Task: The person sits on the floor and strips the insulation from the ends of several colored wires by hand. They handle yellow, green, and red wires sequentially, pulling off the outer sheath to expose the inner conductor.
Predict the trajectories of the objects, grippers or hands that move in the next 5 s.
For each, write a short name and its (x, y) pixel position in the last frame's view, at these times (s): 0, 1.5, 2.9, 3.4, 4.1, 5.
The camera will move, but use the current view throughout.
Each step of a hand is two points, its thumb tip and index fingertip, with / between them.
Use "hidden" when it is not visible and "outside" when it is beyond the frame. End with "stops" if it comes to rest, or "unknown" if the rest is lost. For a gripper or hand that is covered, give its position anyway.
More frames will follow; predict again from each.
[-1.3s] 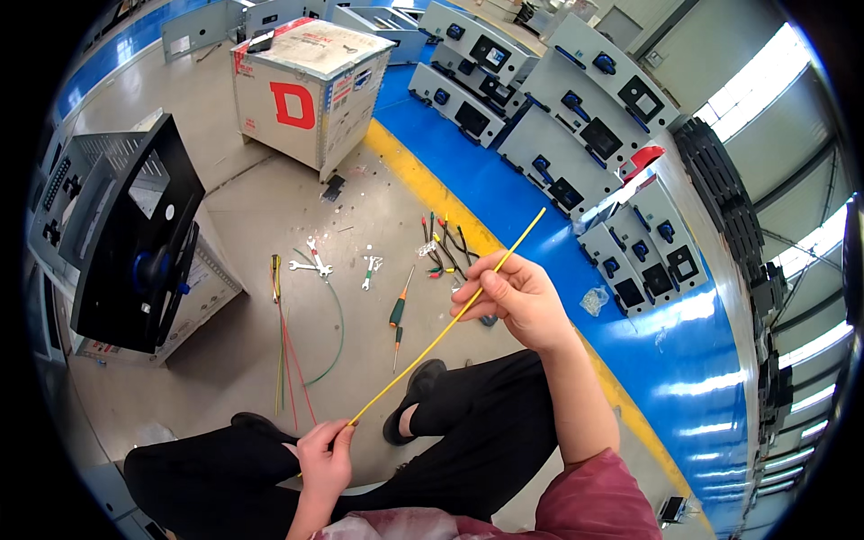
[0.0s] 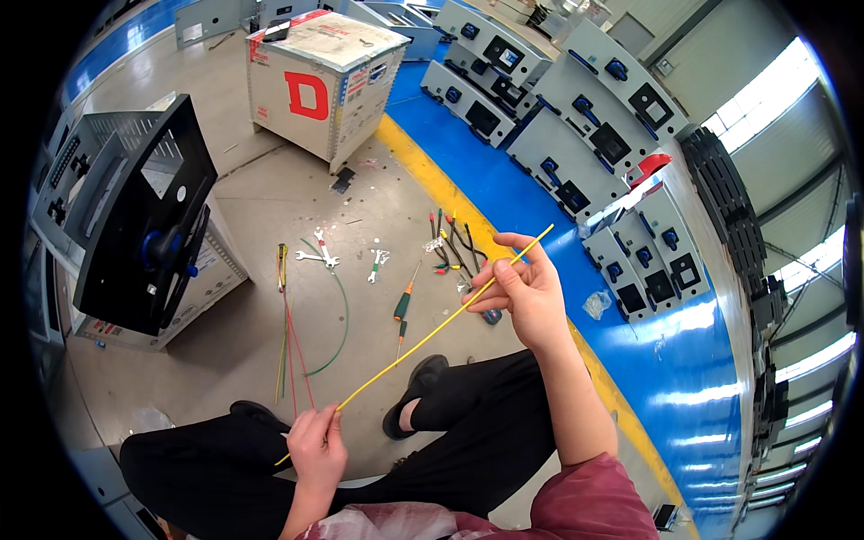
yellow wire: (425, 340) (431, 338) (446, 324) (434, 320) (424, 324) (468, 327)
right hand: (502, 261)/(497, 241) (528, 251)/(523, 233) (487, 273)/(455, 306) (410, 338)/(408, 326) (388, 365)/(389, 339) (538, 269)/(514, 257)

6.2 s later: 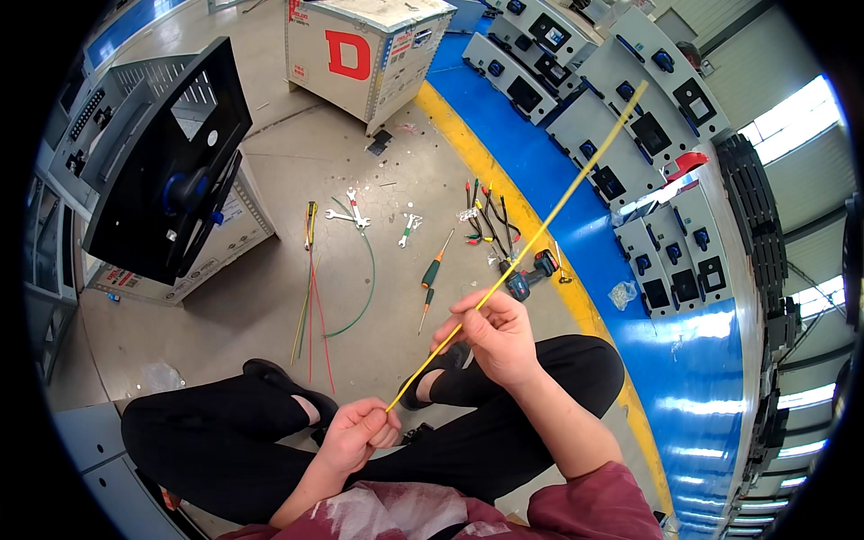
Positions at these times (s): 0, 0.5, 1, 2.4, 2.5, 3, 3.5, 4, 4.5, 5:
yellow wire: (510, 269) (523, 273) (497, 267) (477, 265) (479, 272) (511, 275) (515, 282) (486, 260) (301, 300) (301, 300)
left hand: (380, 412)/(396, 426) (385, 416)/(400, 433) (383, 408)/(396, 419) (380, 406)/(390, 408) (381, 407)/(390, 408) (386, 423)/(397, 430) (387, 425)/(398, 430) (381, 397)/(393, 405) (361, 380)/(353, 374) (432, 418)/(432, 410)
right hand: (469, 314)/(453, 304) (494, 303)/(482, 295) (462, 299)/(449, 304) (442, 314)/(438, 294) (459, 301)/(458, 279) (578, 214)/(575, 192) (620, 199)/(610, 180) (598, 161)/(585, 145) (467, 243)/(472, 240) (359, 319)/(355, 307)

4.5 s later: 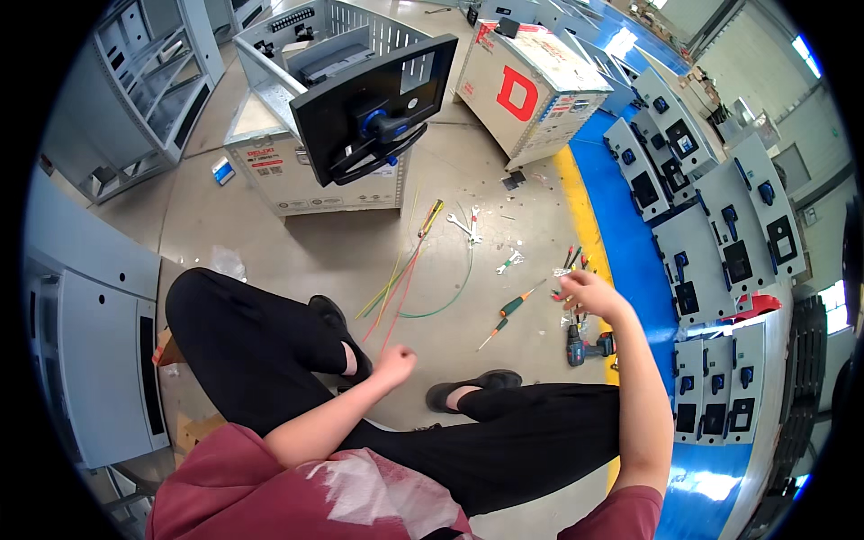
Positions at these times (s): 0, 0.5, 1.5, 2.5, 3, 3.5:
green wire: (470, 270) (470, 270) (506, 207) (468, 246) (543, 230) (570, 263)
left hand: (412, 358)/(406, 351) (459, 414)/(461, 410) (472, 264)/(459, 221) (478, 215)/(465, 254) (483, 268)/(458, 293) (447, 313)/(418, 331)
right hand: (562, 280)/(564, 282) (434, 312)/(436, 301) (524, 182)/(521, 169) (485, 198)/(469, 201) (627, 160)/(611, 157) (683, 208)/(676, 202)

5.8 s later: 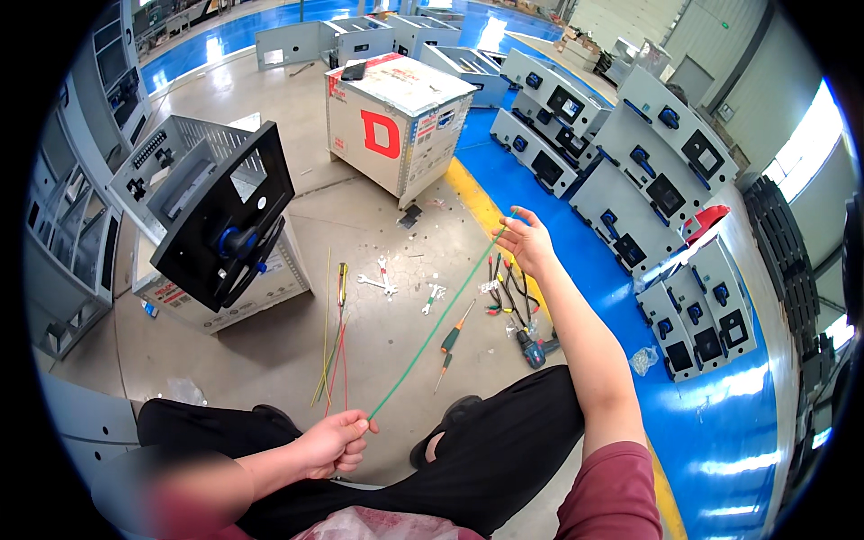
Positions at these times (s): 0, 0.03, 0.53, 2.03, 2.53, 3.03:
green wire: (441, 320) (442, 321) (445, 321) (415, 274) (407, 267) (404, 267)
left hand: (367, 425)/(374, 434) (367, 426)/(374, 435) (369, 428)/(376, 437) (338, 398)/(343, 409) (334, 392)/(341, 404) (334, 389)/(342, 403)
right hand: (510, 217)/(512, 208) (512, 216)/(513, 208) (516, 216)/(516, 212) (441, 233)/(443, 220) (422, 245)/(425, 228) (401, 274)/(401, 255)

